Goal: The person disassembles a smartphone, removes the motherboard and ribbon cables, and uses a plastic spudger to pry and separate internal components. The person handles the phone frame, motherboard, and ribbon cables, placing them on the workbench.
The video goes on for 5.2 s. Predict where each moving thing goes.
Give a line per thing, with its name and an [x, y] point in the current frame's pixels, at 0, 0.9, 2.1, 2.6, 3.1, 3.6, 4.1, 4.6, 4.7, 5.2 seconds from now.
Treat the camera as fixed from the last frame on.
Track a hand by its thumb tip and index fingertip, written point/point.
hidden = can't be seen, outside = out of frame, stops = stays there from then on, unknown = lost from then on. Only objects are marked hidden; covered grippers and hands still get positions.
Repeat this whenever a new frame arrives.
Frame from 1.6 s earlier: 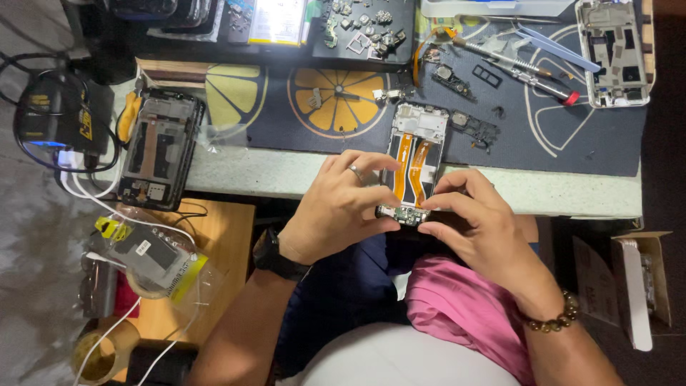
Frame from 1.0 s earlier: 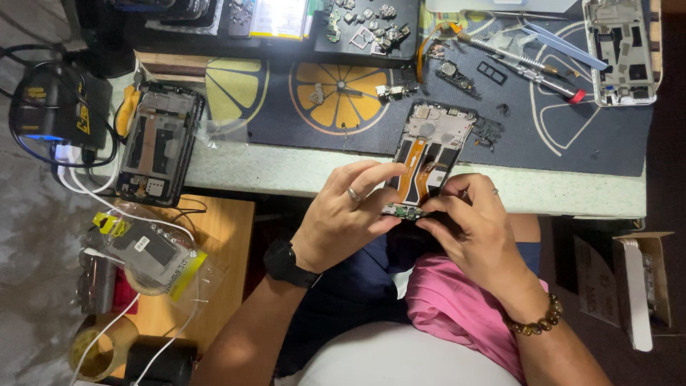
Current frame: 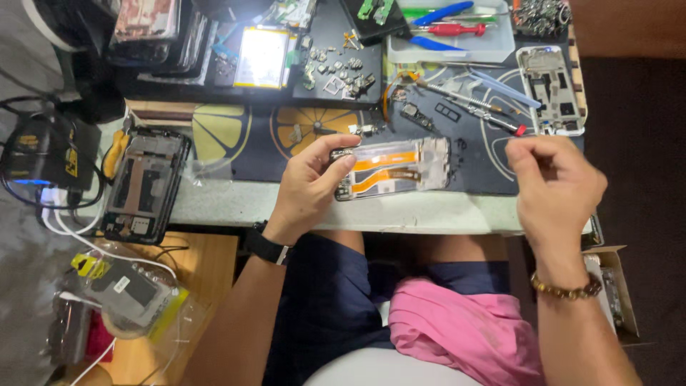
light blue tweezers: [504, 88] [480, 123] [374, 197] [378, 203] [379, 204] stops
small green circuit board: [341, 172] [341, 172] [345, 169] [346, 170] [346, 168] [349, 168] [355, 166] stops
left hand: [352, 160]/[357, 143] [343, 153]/[358, 140] [346, 154]/[360, 142] [347, 155]/[361, 142] [348, 154]/[360, 141] [351, 160]/[363, 136] [352, 179]/[368, 138] [352, 179]/[367, 140] [352, 177]/[367, 139] [362, 184]/[366, 139]
right hand: [508, 147]/[511, 148] [481, 147]/[489, 132] [380, 216]/[372, 197] [379, 225]/[367, 200] [379, 227]/[364, 199] [385, 214]/[381, 192] [383, 211]/[382, 193] stops

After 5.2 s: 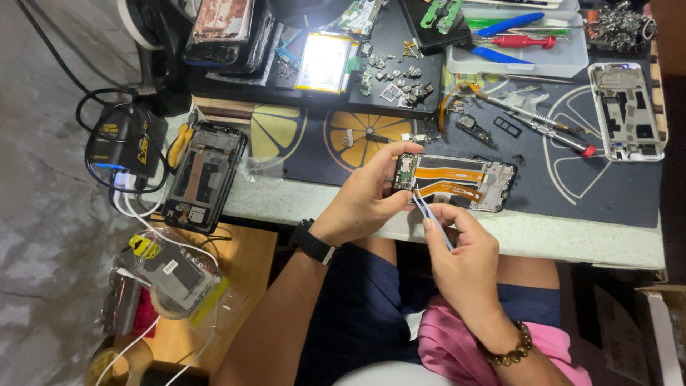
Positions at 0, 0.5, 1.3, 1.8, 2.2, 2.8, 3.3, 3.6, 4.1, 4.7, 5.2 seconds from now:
opened smartphone frame: [453, 182] [452, 182] [455, 184] [453, 186] [454, 183] [454, 181] [454, 181] [452, 184] [451, 184] [451, 184] [427, 144]
light blue tweezers: [433, 220] [427, 211] [464, 184] [501, 157] [624, 132] [643, 146] [642, 156] [646, 147] [659, 141] [550, 176] [533, 211]
small green circuit board: [405, 175] [404, 173] [406, 175] [405, 175] [406, 174] [406, 172] [405, 172] [405, 175] [404, 175] [397, 172] [372, 152]
bent orange ribbon cable: [448, 188] [447, 187] [439, 190] [445, 192] [448, 189] [448, 186] [447, 187] [445, 190] [444, 189] [440, 190] [419, 153]
straight orange ribbon cable: [449, 174] [446, 173] [443, 175] [447, 177] [450, 175] [450, 173] [450, 173] [447, 176] [446, 175] [443, 176] [418, 136]
left hand: [412, 196]/[421, 150] [413, 193]/[420, 148] [412, 193]/[421, 151] [409, 193]/[422, 151] [411, 193]/[422, 150] [412, 191]/[424, 147] [411, 191]/[422, 150] [412, 195]/[421, 151] [409, 193]/[420, 151] [403, 184]/[412, 146] [381, 162]/[378, 124]
right hand: [427, 222]/[427, 210] [430, 223]/[432, 204] [470, 192]/[470, 185] [507, 170]/[507, 166] [632, 148]/[629, 150] [631, 158]/[634, 141] [638, 162]/[632, 151] [613, 133]/[645, 149] [625, 138]/[651, 140] [536, 180]/[541, 169] [510, 211]/[517, 195]

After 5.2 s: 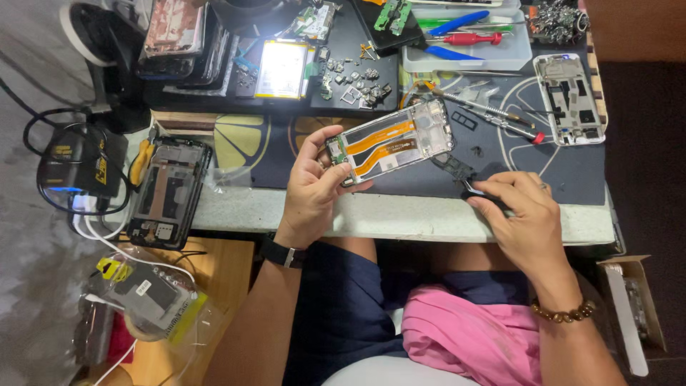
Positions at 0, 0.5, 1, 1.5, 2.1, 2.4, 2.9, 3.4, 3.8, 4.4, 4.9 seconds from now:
opened smartphone frame: [390, 143] [391, 142] [390, 143] [389, 137] [407, 161] [407, 163] [412, 167] [412, 168] [405, 158] [404, 160] [408, 163]
light blue tweezers: [488, 197] [454, 214] [486, 214] stops
black plastic speaker module: [454, 166] [454, 166] [454, 169] [438, 169] hidden hidden hidden hidden hidden hidden hidden
small green circuit board: [339, 154] [340, 153] [339, 155] [338, 152] [357, 164] [358, 165] [357, 167] [360, 167] [354, 160] stops
bent orange ribbon cable: [384, 152] [385, 153] [384, 153] [384, 146] [399, 168] [395, 170] [395, 175] [394, 176] [385, 178] [387, 184] [404, 187]
straight orange ribbon cable: [381, 136] [382, 137] [381, 138] [379, 132] [399, 154] [399, 156] [402, 160] [403, 160] [398, 151] [398, 153] [402, 155]
left hand: [348, 164]/[341, 127] [349, 166]/[343, 128] [349, 164]/[343, 127] [348, 161]/[340, 126] [364, 175]/[365, 137] [362, 177]/[365, 138] [360, 178]/[366, 138] [364, 179]/[370, 141] [358, 171]/[361, 134] stops
right hand: [473, 201]/[478, 184] [441, 213]/[445, 204] [468, 175]/[475, 167] [465, 168]/[473, 162] [439, 174]/[437, 157] [409, 187]/[416, 159] [418, 185]/[419, 176] [403, 176]/[416, 177] [400, 183]/[404, 184] [400, 195]/[400, 196] [457, 164]/[458, 152]

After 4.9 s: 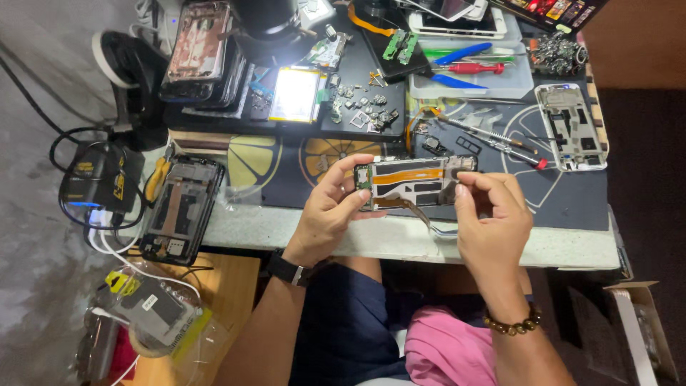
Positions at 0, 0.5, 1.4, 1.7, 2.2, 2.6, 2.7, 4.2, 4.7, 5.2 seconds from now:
bent orange ribbon cable: [411, 207] [410, 207] [409, 207] [409, 207] [416, 210] [416, 213] [413, 213] [389, 207] [386, 206] [396, 202]
straight orange ribbon cable: [408, 176] [409, 177] [409, 181] [406, 179] [412, 180] [410, 182] [409, 183] [387, 184] [388, 194] [395, 182]
left hand: [366, 193]/[372, 157] [369, 196]/[375, 160] [374, 196]/[380, 159] [373, 194]/[377, 158] [375, 196]/[385, 162] [378, 196]/[387, 167] [377, 196]/[386, 166] [376, 195]/[384, 161] [374, 195]/[380, 161] [375, 193]/[380, 154]
right hand: [462, 186]/[463, 174] [440, 179]/[451, 178] [438, 183]/[445, 187] [432, 190]/[442, 191] [432, 189]/[440, 177] [429, 189]/[435, 190] [427, 191]/[432, 194] [401, 185]/[402, 183] [400, 192]/[398, 191] [412, 185]/[408, 179]

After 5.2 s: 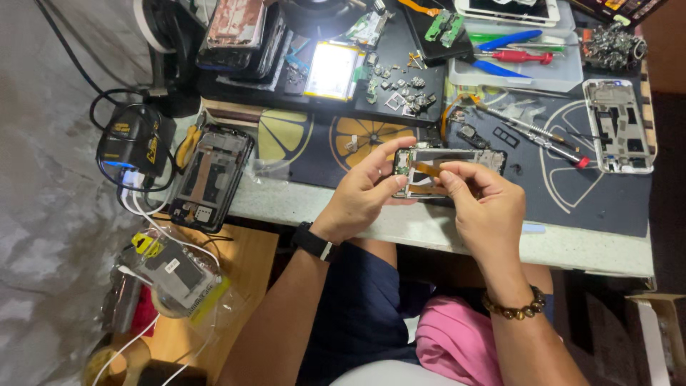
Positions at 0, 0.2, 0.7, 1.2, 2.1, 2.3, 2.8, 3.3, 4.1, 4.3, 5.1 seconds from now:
small green circuit board: [402, 167] [403, 167] [404, 170] [403, 168] [400, 170] [400, 170] [404, 180] stops
straight orange ribbon cable: [429, 169] [433, 168] [425, 173] [426, 174] [426, 177] [427, 179] [440, 176] [445, 178] [439, 177] [440, 178] [431, 177]
left hand: [407, 178]/[416, 139] [403, 180]/[414, 137] [403, 184]/[418, 144] [411, 179]/[416, 152] [410, 176]/[415, 156] [408, 177]/[415, 157] [401, 167]/[418, 151] stops
right hand: [447, 173]/[443, 167] [449, 173]/[447, 167] [440, 176]/[439, 169] [440, 177]/[441, 167] [438, 182]/[439, 174] [439, 182]/[440, 172] [472, 185]/[503, 164] [465, 201]/[481, 182] [409, 216]/[416, 205] [410, 214]/[416, 205] [414, 212]/[414, 209]

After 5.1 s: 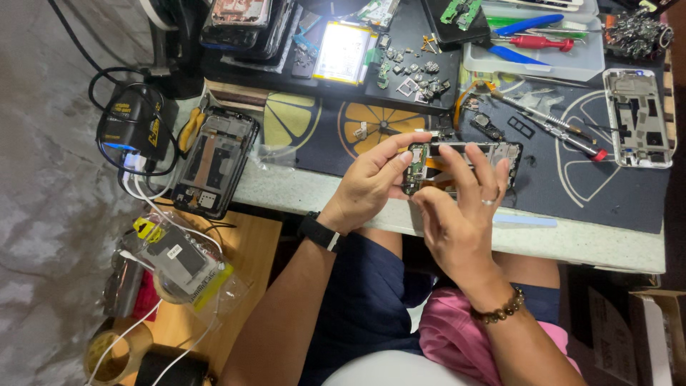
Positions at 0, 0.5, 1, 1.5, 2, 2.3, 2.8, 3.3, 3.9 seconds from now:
straight orange ribbon cable: [441, 164] [455, 165] [456, 162] [460, 161] stops
right hand: [421, 201]/[422, 197] [416, 207]/[423, 197] [411, 205]/[422, 191] [409, 185]/[436, 176] [413, 179]/[434, 180] stops

